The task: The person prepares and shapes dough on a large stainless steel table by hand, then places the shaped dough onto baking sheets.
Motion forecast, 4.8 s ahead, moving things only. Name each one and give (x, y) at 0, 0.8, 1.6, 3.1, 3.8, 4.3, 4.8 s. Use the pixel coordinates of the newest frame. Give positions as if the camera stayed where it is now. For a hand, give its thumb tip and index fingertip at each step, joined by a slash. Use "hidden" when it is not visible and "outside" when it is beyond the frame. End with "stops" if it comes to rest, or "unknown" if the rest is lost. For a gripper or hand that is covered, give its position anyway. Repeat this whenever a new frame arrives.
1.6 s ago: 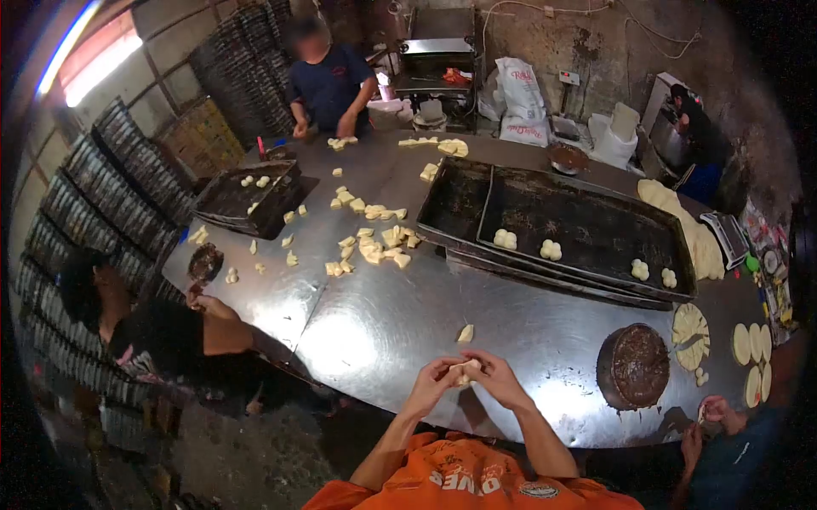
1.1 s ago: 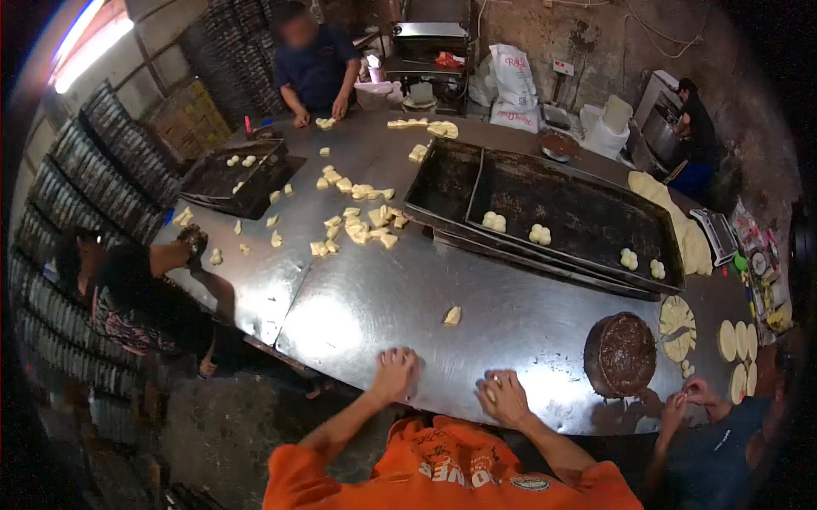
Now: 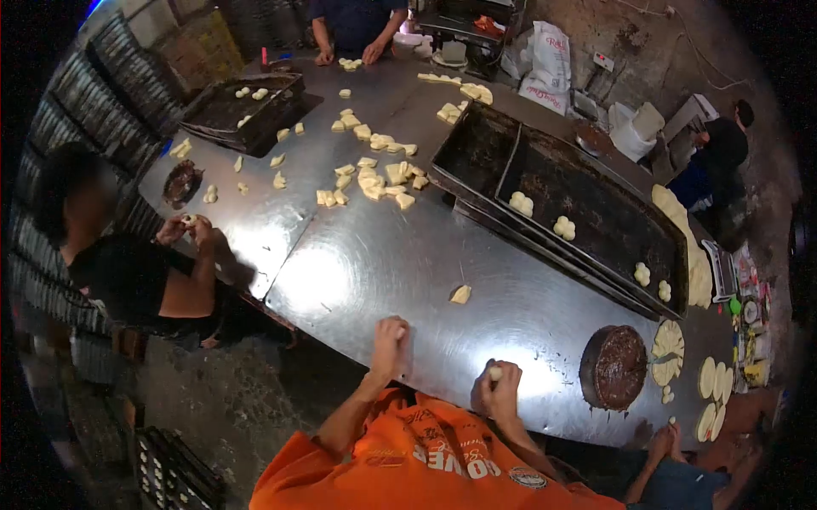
small dough ball: (401, 333) (457, 323) stops
small dough ball: (495, 372) (511, 326) stops
small dough ball: hidden (412, 244) hidden (446, 275) stops
small dough ball: (461, 295) (483, 303) hidden (539, 341) (591, 372) (598, 366) (579, 356)
left hand: (406, 331)/(407, 326) (414, 232)/(413, 238) (409, 313)/(402, 311) (537, 339)/(537, 332) (552, 379)/(556, 363) (540, 352)/(543, 343) (575, 353)/(581, 337)
right hand: (489, 374)/(497, 366) (480, 306)/(486, 294) (488, 358)/(491, 356) (546, 347)/(549, 333) (597, 378)/(600, 370) (602, 368)/(606, 363) (591, 362)/(592, 350)

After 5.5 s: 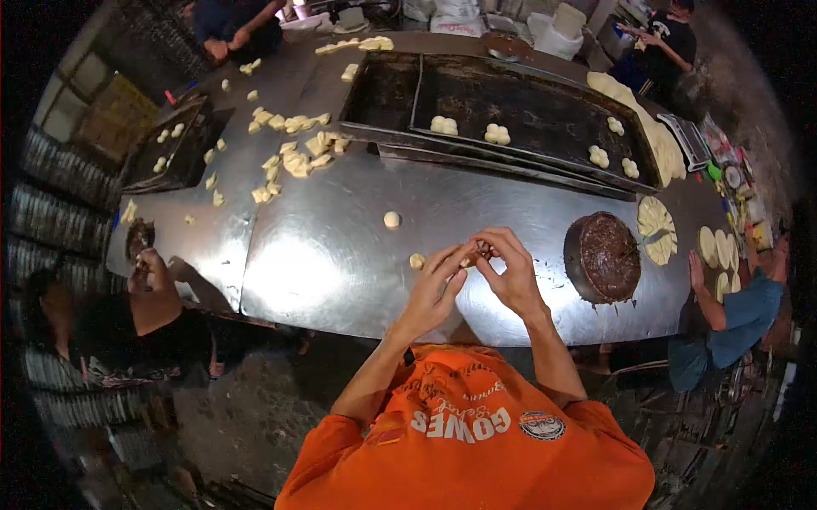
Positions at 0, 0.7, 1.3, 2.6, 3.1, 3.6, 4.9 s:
small dough ball: (463, 248) (463, 248) (463, 248) (414, 222) (485, 245) (593, 254) (507, 224)
small dough ball: (475, 252) (470, 272) hidden (480, 260) hidden hidden (481, 256)
left hand: (464, 271)/(465, 239) (461, 285)/(458, 268) (431, 279)/(429, 266) (406, 224)/(415, 220) (475, 244)/(473, 235) (509, 272)/(511, 258) (472, 209)/(482, 193)
right hand: (476, 255)/(474, 246) (478, 275)/(477, 268) (454, 312)/(446, 303) (475, 263)/(484, 257) (491, 249)/(485, 237) (590, 259)/(594, 251) (513, 248)/(515, 222)

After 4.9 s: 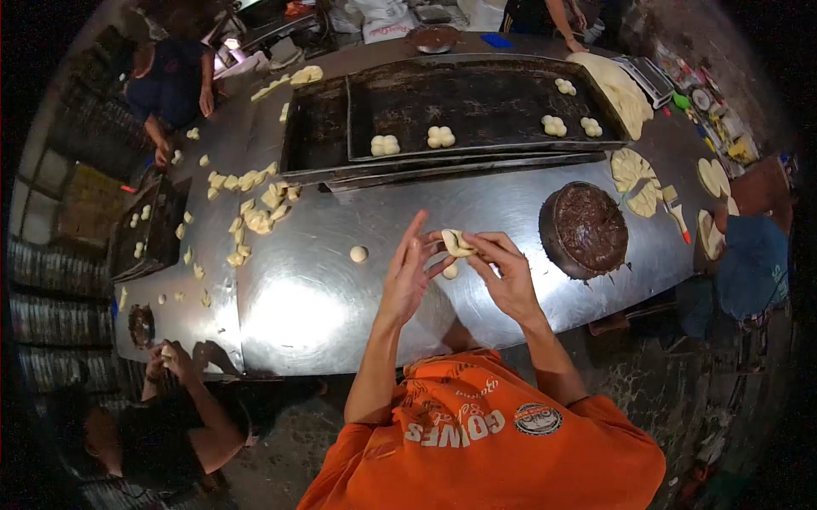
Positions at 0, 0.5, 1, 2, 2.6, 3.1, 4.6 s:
small dough ball: (393, 287) (393, 287) (393, 287) (393, 287) (393, 287) hidden (570, 233)
small dough ball: (456, 242) (451, 272) (463, 301) hidden (480, 311) (437, 266) (452, 260)
small dough ball: (449, 270) (449, 270) (449, 270) hidden (435, 259) (424, 266) (424, 266)
left hand: (414, 238)/(425, 214) (438, 277)/(443, 258) (446, 314)/(438, 281) (460, 280)/(466, 265) (439, 266)/(438, 251) (420, 285)/(414, 259) (493, 284)/(489, 269)
right hand: (470, 263)/(465, 236) (461, 277)/(461, 266) (482, 297)/(482, 290) (475, 311)/(475, 303) (472, 312)/(476, 300) (435, 276)/(432, 254) (569, 241)/(570, 233)

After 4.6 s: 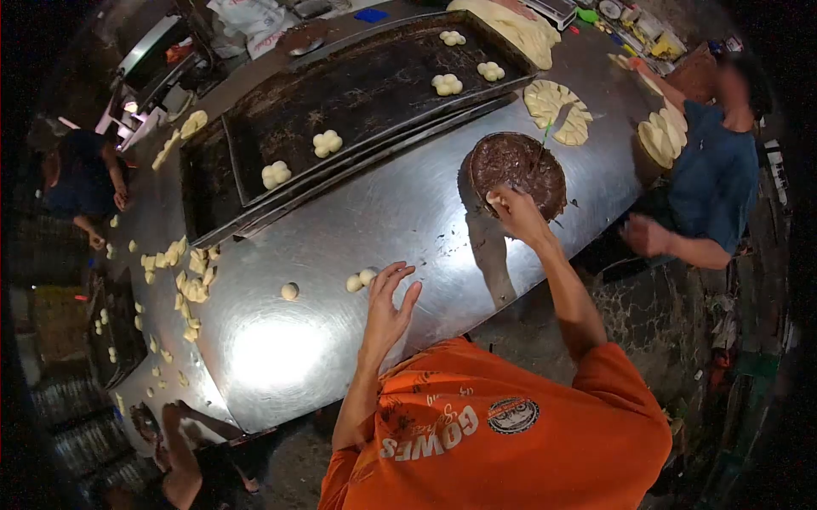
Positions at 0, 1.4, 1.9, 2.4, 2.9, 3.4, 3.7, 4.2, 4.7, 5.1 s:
small dough ball: (493, 198) (359, 270) (363, 290) (364, 295) (366, 293) (354, 286) (352, 298) (365, 307) (348, 319) (335, 326)
left hand: (420, 286)/(413, 270) (319, 314)/(313, 270) (331, 332)/(316, 292) (333, 314)/(322, 292) (335, 307)/(335, 285) (286, 313)/(308, 284) (306, 332)/(318, 290) (348, 326)/(338, 299) (336, 330)/(337, 317) (320, 342)/(315, 330)
right hand: (495, 205)/(493, 196) (370, 291)/(357, 263) (369, 317)/(350, 293) (369, 293)/(358, 284) (369, 288)/(353, 290) (368, 301)/(353, 275) (371, 309)/(349, 301) (363, 315)/(352, 304) (349, 335)/(341, 325) (334, 335)/(329, 323)

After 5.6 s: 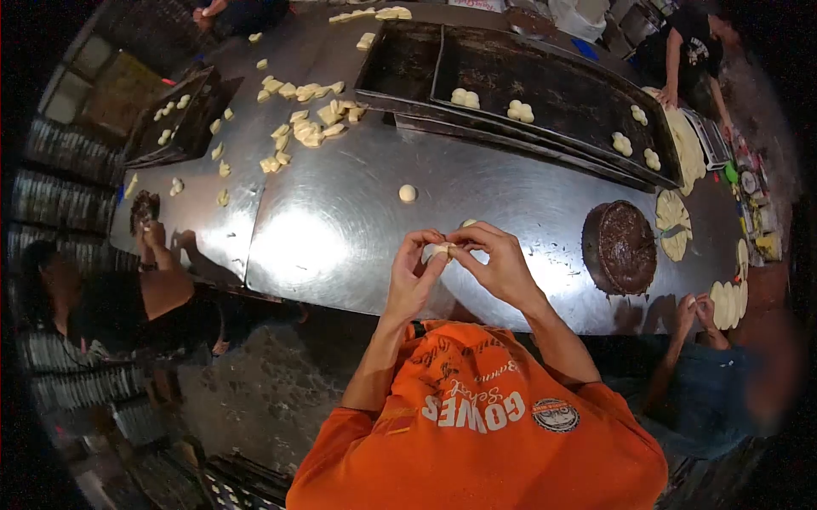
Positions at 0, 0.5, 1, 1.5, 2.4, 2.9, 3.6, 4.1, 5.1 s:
small dough ball: (443, 249) (433, 267) hidden hidden hidden hidden (489, 250) stops
small dough ball: (407, 194) (407, 194) (407, 194) (407, 194) (480, 234) (536, 268) (607, 236) (538, 236) (420, 247)
left hand: (444, 255)/(439, 239) (375, 272)/(367, 257) (352, 280)/(350, 268) (406, 212)/(401, 197) (476, 236)/(477, 226) (525, 270)/(525, 262) (505, 230)/(508, 225) (532, 218)/(533, 205) (425, 253)/(420, 235)
right hand: (455, 249)/(451, 239) (446, 280)/(441, 267) (430, 261)/(426, 250) (445, 274)/(444, 262) (477, 239)/(478, 223) (550, 269)/(541, 256) (607, 233)/(604, 231) (554, 238)/(548, 228) (433, 252)/(428, 240)

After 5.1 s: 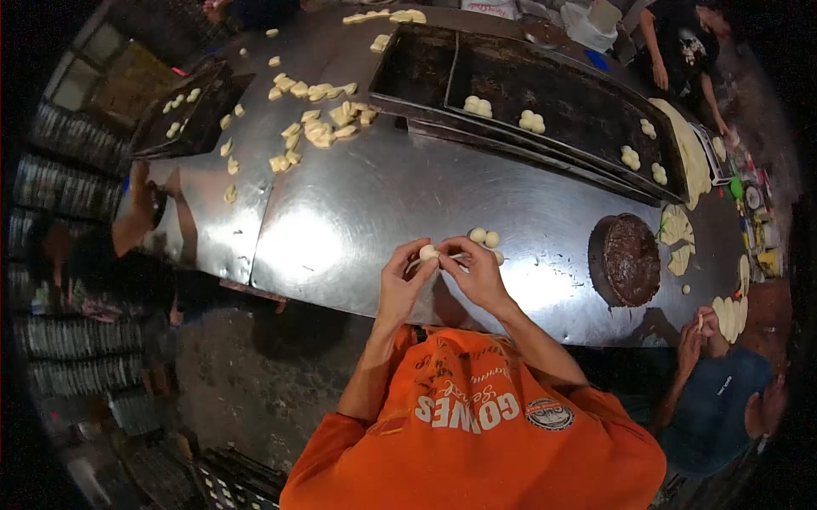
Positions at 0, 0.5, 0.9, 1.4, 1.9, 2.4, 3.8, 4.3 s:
small dough ball: (498, 258) (498, 258) (498, 258) (498, 258) (496, 259) (491, 255) (485, 245) (482, 249)
small dough ball: (429, 254) hidden hidden hidden hidden (476, 245) (472, 243) (469, 246)
left hand: (434, 261)/(429, 242) (382, 275)/(375, 261) (363, 275)/(363, 265) (412, 275)/(401, 254) (482, 252)/(476, 224) (476, 253)/(473, 226) (471, 254)/(476, 225) (482, 268)/(474, 211)
right hand: (442, 260)/(438, 248) (416, 294)/(413, 282) (424, 272)/(421, 264) (423, 251)/(422, 243) (519, 262)/(521, 253) (490, 267)/(502, 244) (482, 253)/(482, 229) (492, 258)/(507, 228)

